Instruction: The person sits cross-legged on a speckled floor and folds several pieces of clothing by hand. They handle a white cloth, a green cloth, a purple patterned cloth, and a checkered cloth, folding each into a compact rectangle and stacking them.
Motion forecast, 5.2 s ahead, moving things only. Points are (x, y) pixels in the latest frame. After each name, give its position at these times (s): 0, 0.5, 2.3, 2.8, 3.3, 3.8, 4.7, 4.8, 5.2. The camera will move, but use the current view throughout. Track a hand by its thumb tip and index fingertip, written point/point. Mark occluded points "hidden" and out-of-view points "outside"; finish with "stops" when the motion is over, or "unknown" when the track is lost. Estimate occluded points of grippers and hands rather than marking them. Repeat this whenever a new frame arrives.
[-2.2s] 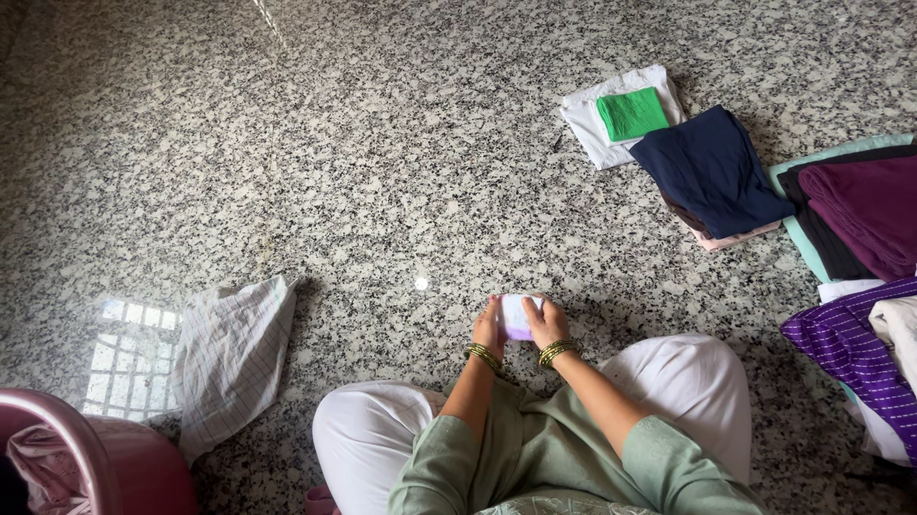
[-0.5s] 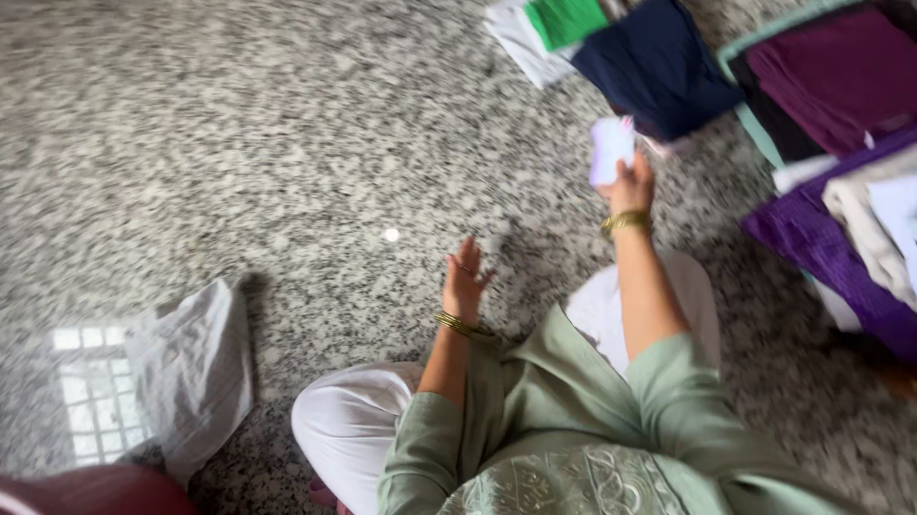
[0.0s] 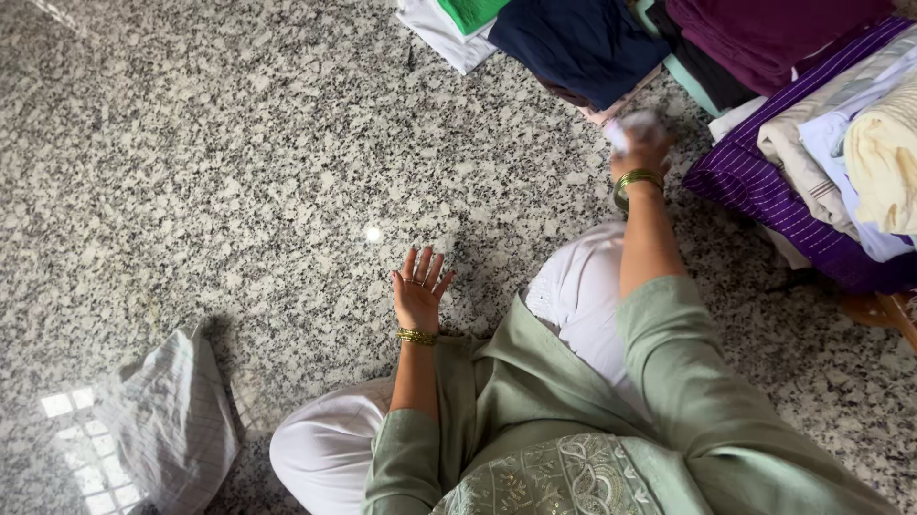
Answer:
white checkered cloth: (175, 422) (175, 422) hidden (330, 266) (359, 250) (386, 280) (485, 224) (492, 216) (478, 228)
crumpled pale pinkish-white cloth: hidden hidden hidden (271, 332) (289, 331) (233, 423) (291, 367) (294, 369) (255, 391)
left hand: (393, 270)/(414, 248) (372, 267)/(376, 246) unknown
right hand: (618, 153)/(631, 119) (516, 202)/(517, 167) (455, 298)/(434, 258) (439, 262)/(431, 253) (480, 214)/(478, 210) (477, 235)/(483, 222) (588, 137)/(595, 132) (589, 136)/(592, 127) (536, 160)/(538, 159)

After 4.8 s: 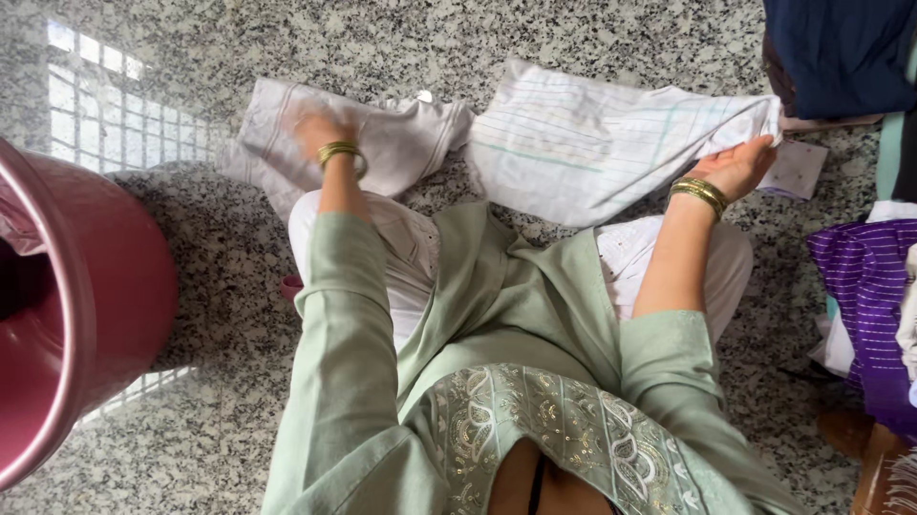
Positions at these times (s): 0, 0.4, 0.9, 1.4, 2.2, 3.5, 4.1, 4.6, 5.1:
white checkered cloth: (602, 143) (592, 144) (572, 141) (560, 128) (592, 126) (561, 111) (568, 144) (554, 143) (574, 155)
crumpled pale pinkish-white cloth: (348, 143) (295, 137) (257, 162) stops
left hand: (349, 110)/(325, 113) (397, 134)/(381, 107) (545, 147)/(543, 96) (478, 63)/(473, 59) (414, 81)/(418, 82) (530, 153)/(530, 132) (556, 197)/(563, 188) (556, 197)/(568, 192) (531, 122)/(536, 123)
right hand: (770, 136)/(771, 131) (712, 121)/(708, 120) (588, 126)/(591, 118) (692, 109)/(682, 88) (780, 86)/(765, 85) (550, 162)/(550, 152) (612, 152)/(621, 131) (555, 192)/(560, 172) (669, 88)/(681, 73)

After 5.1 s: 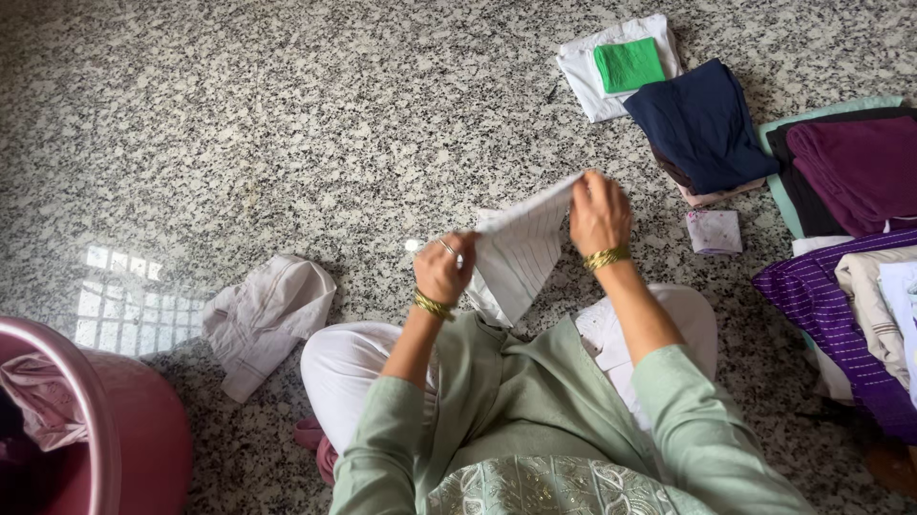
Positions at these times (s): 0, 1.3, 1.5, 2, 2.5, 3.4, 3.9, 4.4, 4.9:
white checkered cloth: (516, 253) (504, 241) (522, 229) (576, 218) (513, 198) (505, 220) stops
left hand: (470, 235)/(474, 235) (483, 260)/(474, 253) (467, 271)/(460, 265) (439, 256)/(438, 256) (362, 187)/(354, 183) (410, 262)/(399, 261) (414, 274)/(391, 273) (412, 271)/(390, 269) (393, 288)/(376, 286)
right hand: (576, 192)/(580, 181) (545, 200)/(546, 196) (576, 183)/(579, 181) (665, 149)/(667, 151) (642, 146)/(640, 139) (600, 246)/(602, 233) stops

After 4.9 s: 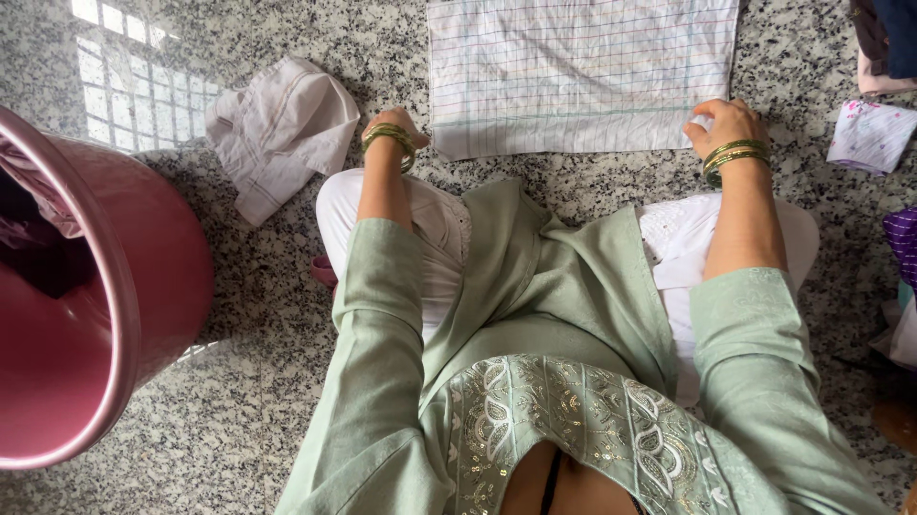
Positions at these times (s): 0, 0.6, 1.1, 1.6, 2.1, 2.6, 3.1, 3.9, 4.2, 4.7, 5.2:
white checkered cloth: (580, 74) (567, 67) (570, 91) (571, 100) (574, 92) (577, 92) (594, 16) (579, 91) (568, 106) (579, 90) (588, 88)
left hand: (423, 141)/(402, 133) (473, 142)/(454, 109) (441, 81)/(415, 67) (446, 67)/(426, 12) (443, 53)/(439, 26) (450, 20)/(440, 10) outside (443, 121)/(438, 115) (435, 149)/(427, 144) (417, 63)/(415, 56) (422, 47)/(418, 37)
right hand: (687, 130)/(699, 115) (674, 130)/(674, 119) (718, 86)/(756, 59) (702, 61)/outside (680, 37)/outside (688, 20)/(703, 4) outside (711, 142)/(720, 126) (705, 166)/(717, 148) (748, 86)/(756, 82) (753, 59)/(763, 62)

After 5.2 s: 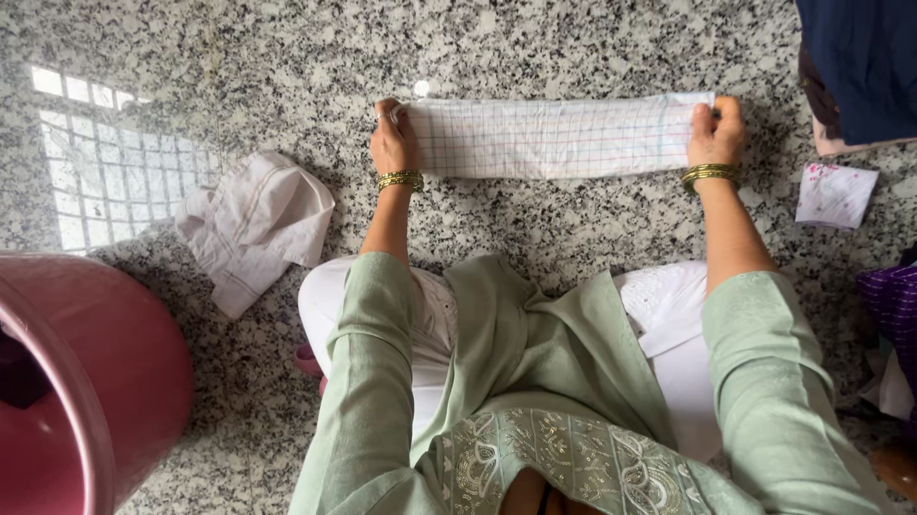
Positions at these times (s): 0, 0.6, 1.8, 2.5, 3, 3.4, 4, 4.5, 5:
white checkered cloth: (555, 137) (550, 151) (551, 131) (545, 134) (548, 132) (548, 132) (552, 133) (526, 115) (558, 120)
left hand: (398, 110)/(393, 102) (409, 119)/(415, 121) (550, 167)/(543, 118) (434, 133)/(392, 108) (498, 174)/(491, 154) (509, 192)/(502, 172) (527, 201)/(534, 169) (454, 161)/(442, 143) (425, 132)/(418, 128)
right hand: (700, 104)/(709, 106) (682, 122)/(693, 121) (537, 171)/(544, 117) (651, 135)/(694, 104) (589, 196)/(603, 159) (575, 209)/(573, 177) (562, 213)/(565, 166) (603, 179)/(631, 148) (693, 112)/(708, 101)

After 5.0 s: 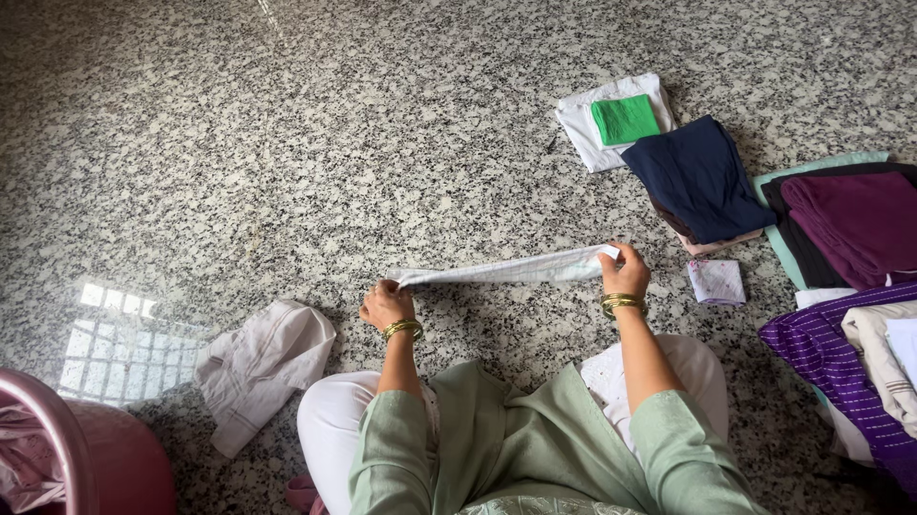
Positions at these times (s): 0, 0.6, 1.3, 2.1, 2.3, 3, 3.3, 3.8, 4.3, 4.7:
white checkered cloth: (504, 269) (515, 288) (515, 307) (514, 317) stops
left hand: (400, 289)/(394, 286) (397, 276)/(389, 278) (510, 326)/(493, 293) (467, 343)/(424, 302) (467, 345)/(424, 303) (465, 343)/(424, 301) (465, 343)/(424, 301) (465, 344)/(425, 301) (466, 345)/(423, 302) (471, 312)/(446, 281)
right hand: (603, 253)/(612, 245) (627, 250)/(637, 248) (508, 343)/(500, 296) (579, 330)/(604, 277) (588, 331)/(611, 277) (585, 330)/(609, 276) (584, 331)/(609, 276) (583, 331)/(609, 275) (588, 323)/(608, 273) (554, 299)/(556, 261)

